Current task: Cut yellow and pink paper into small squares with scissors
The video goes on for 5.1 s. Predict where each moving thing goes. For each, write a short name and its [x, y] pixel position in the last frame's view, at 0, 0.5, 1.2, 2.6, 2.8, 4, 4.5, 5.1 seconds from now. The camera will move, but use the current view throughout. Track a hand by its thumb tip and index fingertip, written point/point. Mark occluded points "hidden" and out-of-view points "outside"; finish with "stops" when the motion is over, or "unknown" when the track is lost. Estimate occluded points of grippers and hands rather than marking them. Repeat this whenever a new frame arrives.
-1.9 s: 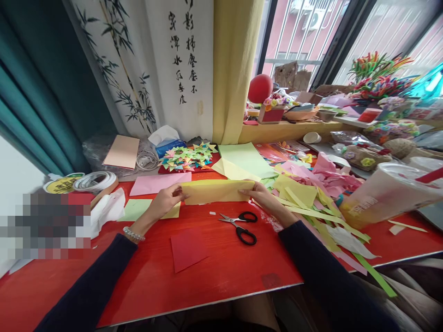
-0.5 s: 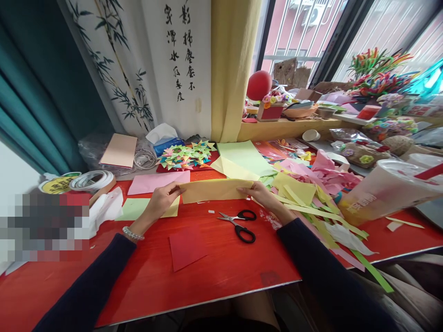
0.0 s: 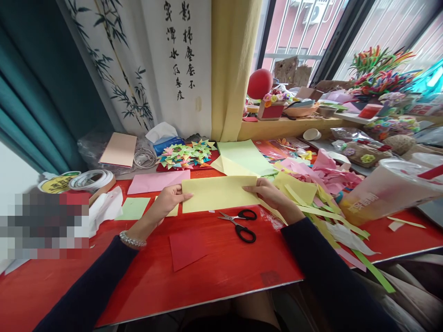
folded yellow paper strip: [219, 194] [215, 191] [215, 189] [226, 168] [228, 165] [218, 193] stops
red paper square: [188, 248] [188, 248] [188, 248] [188, 248] [185, 252] [191, 200] [193, 199] [194, 198]
left hand: [195, 195]/[195, 189] [191, 194]/[193, 188] [191, 194]/[191, 189] [186, 243]/[180, 229] [187, 254]/[180, 240] [184, 196]/[179, 188] [192, 201]/[189, 198] [192, 203]/[189, 204]
right hand: [244, 189]/[238, 187] [243, 190]/[241, 190] [241, 190]/[239, 192] [251, 180]/[251, 179] [252, 178]/[252, 178] [243, 194]/[244, 192] [244, 187]/[241, 189] [244, 189]/[242, 192]

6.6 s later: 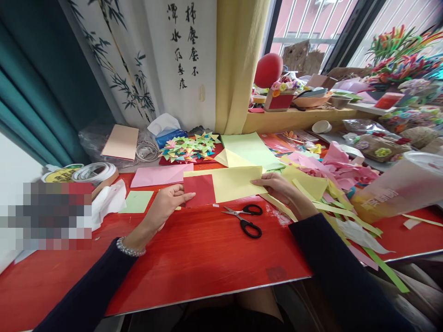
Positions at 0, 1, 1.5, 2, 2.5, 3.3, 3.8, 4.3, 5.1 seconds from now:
folded yellow paper strip: [226, 184] [224, 184] [225, 183] [210, 166] [202, 154] [217, 163] [217, 164] [218, 165] [222, 169]
red paper square: [199, 190] [199, 191] [199, 190] [182, 178] [175, 172] [188, 180] [188, 180] [188, 182] [193, 185]
black-handled scissors: [245, 218] [245, 218] [245, 218] [242, 217] [217, 219] [221, 204] stops
left hand: [196, 195]/[195, 191] [196, 195]/[194, 188] [195, 194]/[196, 190] [180, 182]/[182, 178] [173, 177]/[173, 172] [185, 185]/[186, 181] [185, 186]/[186, 181] [186, 186]/[186, 185] [189, 188]/[190, 186]
right hand: [253, 184]/[259, 186] [252, 185]/[263, 186] [253, 181]/[251, 184] [256, 224]/[247, 219] [225, 232]/[213, 214] [211, 208]/[206, 204] [211, 208]/[207, 206] [211, 206]/[211, 213] [209, 204]/[211, 212]

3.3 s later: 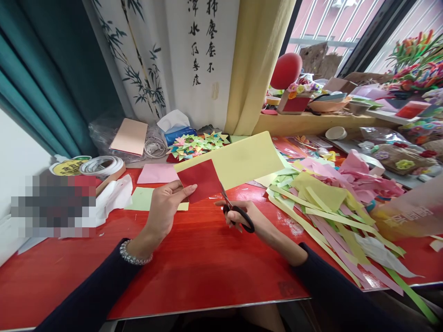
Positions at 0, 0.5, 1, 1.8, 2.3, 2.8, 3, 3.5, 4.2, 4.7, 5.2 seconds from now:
folded yellow paper strip: [232, 165] [232, 166] [233, 167] [237, 171] [237, 172] [240, 177] [241, 178] [240, 177] [237, 181] [238, 183] [239, 185]
red paper square: [200, 181] [200, 181] [200, 183] [205, 186] [206, 187] [208, 190] [208, 191] [208, 191] [211, 194] stops
left hand: [197, 186]/[197, 182] [197, 187]/[197, 182] [198, 188]/[197, 186] [200, 190]/[201, 188] [202, 192]/[203, 191] [204, 193]/[206, 191] [206, 193]/[206, 195] [206, 193]/[205, 195] [208, 198]/[210, 194] [209, 199]/[210, 200] [209, 199]/[211, 198]
right hand: [224, 213]/[216, 207] [224, 213]/[217, 209] [224, 211]/[222, 217] [222, 208]/[222, 217] [223, 210]/[225, 219] [224, 207]/[228, 218] [225, 205]/[226, 210] [225, 208]/[230, 198] [227, 202]/[229, 223] stops

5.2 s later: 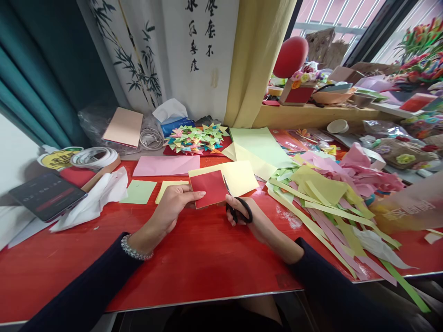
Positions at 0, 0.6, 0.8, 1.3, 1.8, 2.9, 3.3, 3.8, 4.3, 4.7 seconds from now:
folded yellow paper strip: [238, 178] [249, 175] [250, 175] [250, 174] [251, 175] [254, 176] [255, 176] [256, 177] [256, 176] [254, 173]
red paper square: [209, 189] [212, 192] [212, 191] [212, 191] [215, 195] [218, 199] stops
left hand: [207, 192]/[209, 191] [210, 195]/[209, 199] [209, 195]/[208, 198] [208, 195]/[209, 197] [213, 197]/[214, 196] [215, 201]/[215, 203] [214, 201]/[213, 205] [216, 203]/[216, 205] [213, 202]/[211, 205] [214, 203]/[209, 207]
right hand: [225, 196]/[231, 218] [228, 196]/[232, 214] [227, 196]/[232, 207] [226, 198]/[232, 196] [231, 193]/[229, 206] [232, 193]/[232, 203] [230, 195]/[230, 198] [231, 195]/[231, 199] stops

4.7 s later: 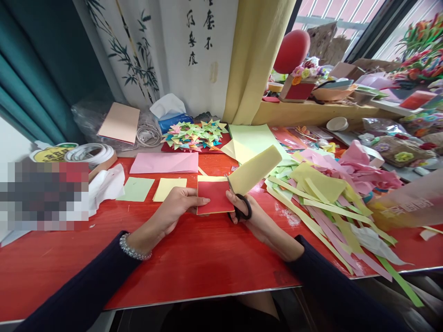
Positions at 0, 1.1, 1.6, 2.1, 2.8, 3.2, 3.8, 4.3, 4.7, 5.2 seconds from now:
folded yellow paper strip: [253, 171] [210, 204] stops
red paper square: [215, 197] [193, 181] [201, 217] [206, 211] [205, 187] [201, 189] [189, 179] stops
black-handled scissors: [237, 197] [262, 234] [239, 180] [233, 182] [245, 178] [239, 181] [232, 212] [228, 209] stops
small yellow paper piece: hidden [190, 164] [211, 194] [218, 189] [224, 174] [221, 176] [211, 166] stops
left hand: [212, 200]/[207, 205] [191, 184]/[192, 183] [196, 214]/[194, 217] [200, 200]/[203, 203] [206, 191]/[210, 181] [209, 194]/[212, 188] [197, 185]/[198, 181] [198, 186]/[199, 182] stops
right hand: [229, 194]/[229, 200] [237, 234]/[262, 248] [231, 198]/[237, 184] [218, 198]/[228, 189] [224, 187]/[235, 178] [219, 189]/[229, 181] [218, 224]/[217, 217] [213, 218]/[213, 211] [214, 214]/[216, 214] [212, 213]/[217, 218]

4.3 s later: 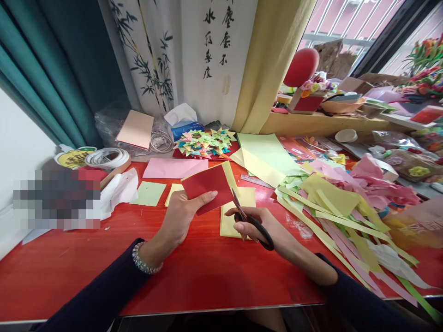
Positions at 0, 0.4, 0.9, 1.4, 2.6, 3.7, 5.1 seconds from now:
red paper square: [207, 189] [207, 189] [208, 190] [212, 192] [215, 196] [219, 200] [222, 206]
small yellow paper piece: [229, 177] [229, 177] [229, 178] [232, 180] [234, 184] [236, 187] hidden
left hand: [217, 194]/[217, 190] [217, 193]/[217, 190] [218, 195]/[217, 191] [221, 195]/[221, 192] [225, 203]/[225, 201] [228, 204]/[227, 210] [230, 211]/[231, 214]
right hand: [231, 227]/[228, 219] [232, 223]/[231, 223] [230, 221]/[232, 226] [229, 220]/[230, 225] [228, 216]/[239, 230] [231, 212]/[239, 188] [233, 211]/[234, 209]

